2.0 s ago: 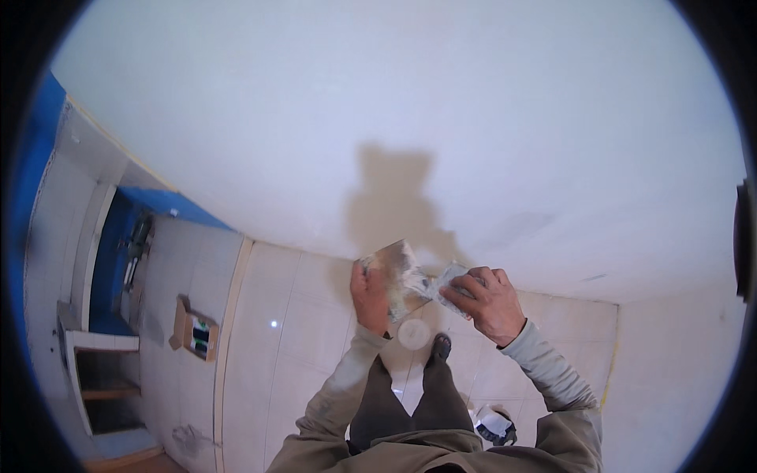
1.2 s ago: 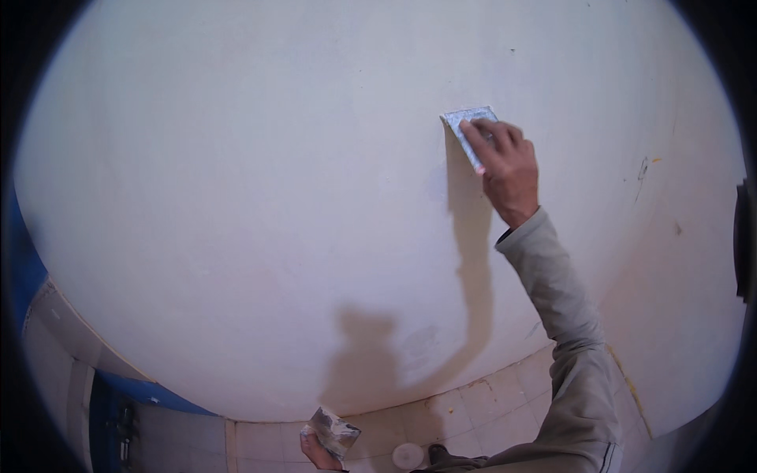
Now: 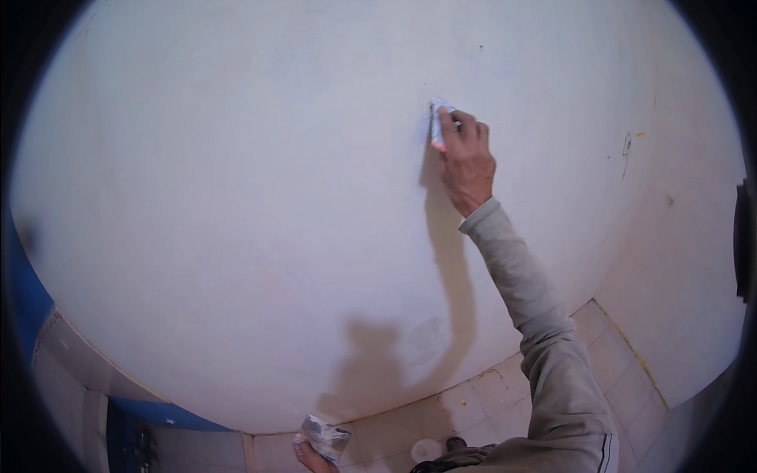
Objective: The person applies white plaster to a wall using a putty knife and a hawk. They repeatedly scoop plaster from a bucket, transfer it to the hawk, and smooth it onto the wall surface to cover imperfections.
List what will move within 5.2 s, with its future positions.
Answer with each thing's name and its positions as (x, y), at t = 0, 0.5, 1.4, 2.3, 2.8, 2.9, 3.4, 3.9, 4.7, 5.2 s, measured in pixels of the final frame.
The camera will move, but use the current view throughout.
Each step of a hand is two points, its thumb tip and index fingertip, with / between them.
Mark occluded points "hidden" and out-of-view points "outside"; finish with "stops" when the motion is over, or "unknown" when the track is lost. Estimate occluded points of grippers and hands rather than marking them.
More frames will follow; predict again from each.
putty knife with red grip: (444, 123) (442, 134) (393, 85) (361, 111) (352, 107) (359, 128) (350, 89) (388, 58) (356, 109) (403, 111)
wide metal plaster blade (hawk): (324, 439) (322, 440) (284, 442) (275, 414) (277, 415) (275, 415) (272, 421) (272, 419) (279, 414) (278, 409)
left hand: (302, 438)/(303, 428) (301, 438)/(304, 428) (265, 443)/(267, 432) (252, 414)/(256, 406) (255, 413)/(259, 404) (254, 412)/(258, 402) (251, 418)/(255, 409) (250, 416)/(255, 406) (255, 413)/(260, 403) (253, 409)/(259, 399)
right hand: (446, 153)/(441, 116) (457, 153)/(435, 128) (407, 106)/(388, 74) (372, 117)/(353, 97) (366, 121)/(344, 93) (373, 135)/(350, 109) (367, 102)/(338, 81) (388, 78)/(383, 48) (371, 120)/(349, 99) (418, 132)/(398, 107)

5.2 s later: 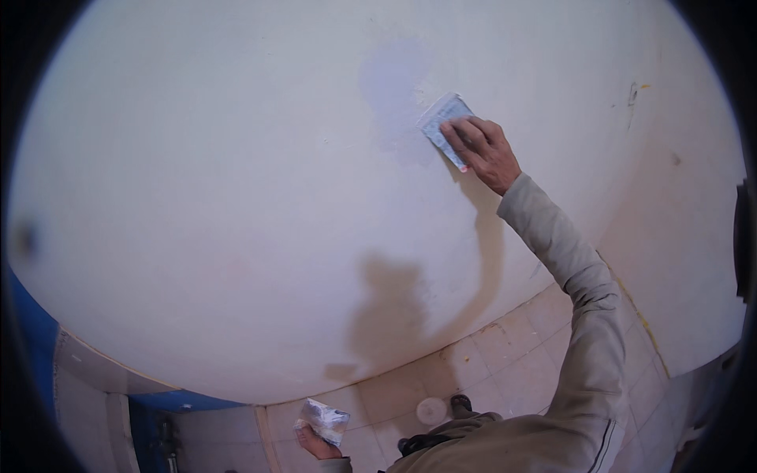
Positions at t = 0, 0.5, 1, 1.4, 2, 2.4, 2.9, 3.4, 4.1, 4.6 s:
putty knife with red grip: (450, 130) (463, 122) (465, 142) (532, 145) (445, 204) (470, 162) (418, 294) (443, 130) (404, 148) (396, 170)
wide metal plaster blade (hawk): (325, 421) (323, 417) (327, 408) (331, 410) (329, 409) (329, 408) (354, 343) (346, 366) (340, 378) (342, 379)
left hand: (303, 425)/(305, 414) (303, 419)/(305, 410) (305, 406)/(308, 398) (309, 409)/(312, 400) (308, 409)/(310, 399) (307, 403)/(311, 394) (322, 335)/(332, 325) (323, 362)/(328, 349) (315, 376)/(319, 364) (317, 377)/(321, 365)
right hand: (464, 155)/(445, 128) (460, 149)/(465, 111) (470, 154)/(468, 141) (522, 149)/(524, 142) (456, 217)/(446, 190) (475, 177)/(472, 163) (426, 292)/(420, 283) (434, 154)/(441, 120) (410, 162)/(406, 130) (397, 185)/(392, 156)

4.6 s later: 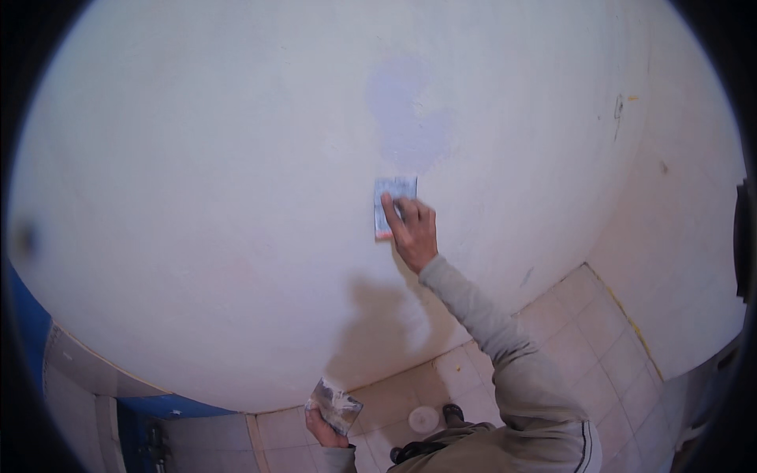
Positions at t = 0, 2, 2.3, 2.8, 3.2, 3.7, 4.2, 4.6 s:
putty knife with red grip: (395, 207) (428, 207) (375, 116) (430, 84) (456, 144) (412, 271) (375, 178) (427, 128)
wide metal plaster blade (hawk): (337, 407) (336, 406) (336, 403) (338, 402) (337, 406) (336, 387) stops
left hand: (313, 405)/(316, 393) (313, 407)/(315, 393) (311, 403)/(318, 390) (315, 404)/(319, 390) (317, 405)/(319, 391) (327, 392)/(315, 377) (313, 384)/(320, 373) (316, 391)/(318, 380)
right hand: (395, 222)/(391, 194) (444, 202)/(428, 177) (396, 138)/(375, 100) (438, 115)/(422, 77) (462, 174)/(449, 141) (420, 283)/(413, 259) (365, 190)/(377, 163) (417, 144)/(427, 123)

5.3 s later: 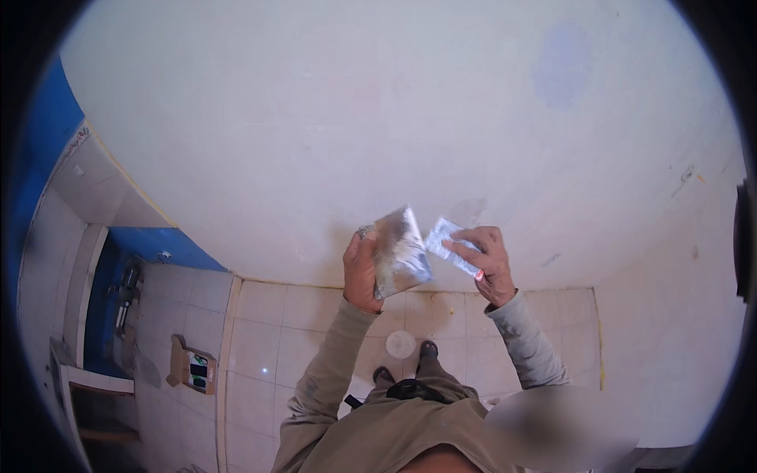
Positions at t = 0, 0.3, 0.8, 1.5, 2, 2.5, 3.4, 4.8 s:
putty knife with red grip: (455, 247) (471, 248) (588, 160) (626, 38) (629, 42) (620, 21) (630, 68) hidden
wide metal plaster blade (hawk): (396, 252) (410, 245) (460, 208) (454, 244) (449, 246) (445, 248) (433, 250) (542, 239)
left hand: (371, 230)/(383, 223) (382, 220)/(387, 227) (435, 193)/(440, 192) (432, 236)/(434, 233) (429, 236)/(431, 234) (425, 237)/(428, 234) (413, 242)/(415, 234) (534, 244)/(532, 242)
right hand: (460, 259)/(445, 245) (486, 260)/(459, 241) (594, 175)/(586, 151) (629, 49)/(623, 25) (636, 53)/(629, 31) (635, 38)/(633, 17) (639, 75)/(631, 62) unknown

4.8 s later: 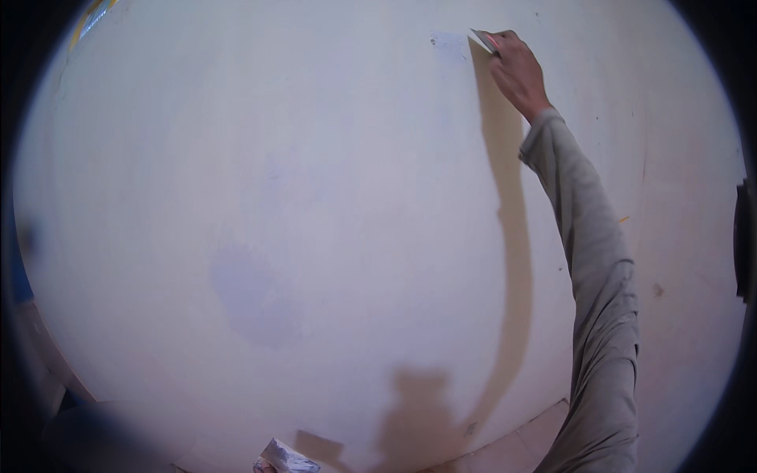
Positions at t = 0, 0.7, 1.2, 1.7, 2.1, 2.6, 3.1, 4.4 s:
putty knife with red grip: (485, 41) (542, 124) (596, 161) (550, 140) (515, 150) (508, 162) (532, 166) (522, 182)
wide metal plaster blade (hawk): (287, 459) (383, 430) (445, 415) hidden hidden hidden hidden (454, 334)
left hand: (266, 465)/(271, 463) (371, 443)/(372, 441) (446, 431)/(442, 429) (437, 373)/(434, 373) (436, 338)/(433, 339) (448, 322)/(446, 324) (462, 333)/(459, 334) (458, 343)/(454, 344)
right hand: (495, 56)/(477, 37) (553, 129)/(539, 119) (606, 159)/(595, 155) (557, 149)/(553, 141) (517, 156)/(514, 149) (511, 164)/(507, 161) (536, 168)/(534, 165) (528, 183)/(526, 179)

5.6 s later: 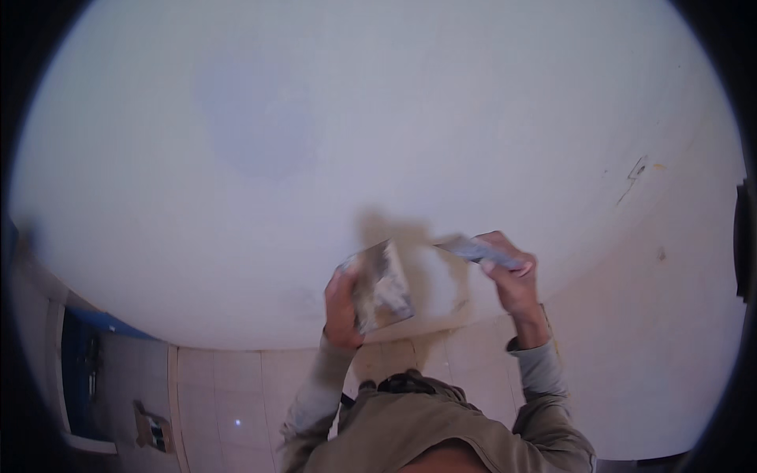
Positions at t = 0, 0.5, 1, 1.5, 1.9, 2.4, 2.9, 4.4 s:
putty knife with red grip: (483, 252) (155, 436) outside outside hidden hidden hidden hidden
wide metal plaster blade (hawk): (378, 286) (70, 381) (148, 453) (129, 460) hidden hidden hidden hidden
left hand: (381, 292)/(358, 253) (51, 350)/(60, 348) (148, 460)/(146, 453) (108, 442)/(115, 440) unknown
right hand: (483, 249)/(470, 238) (165, 446)/(148, 428) outside unknown

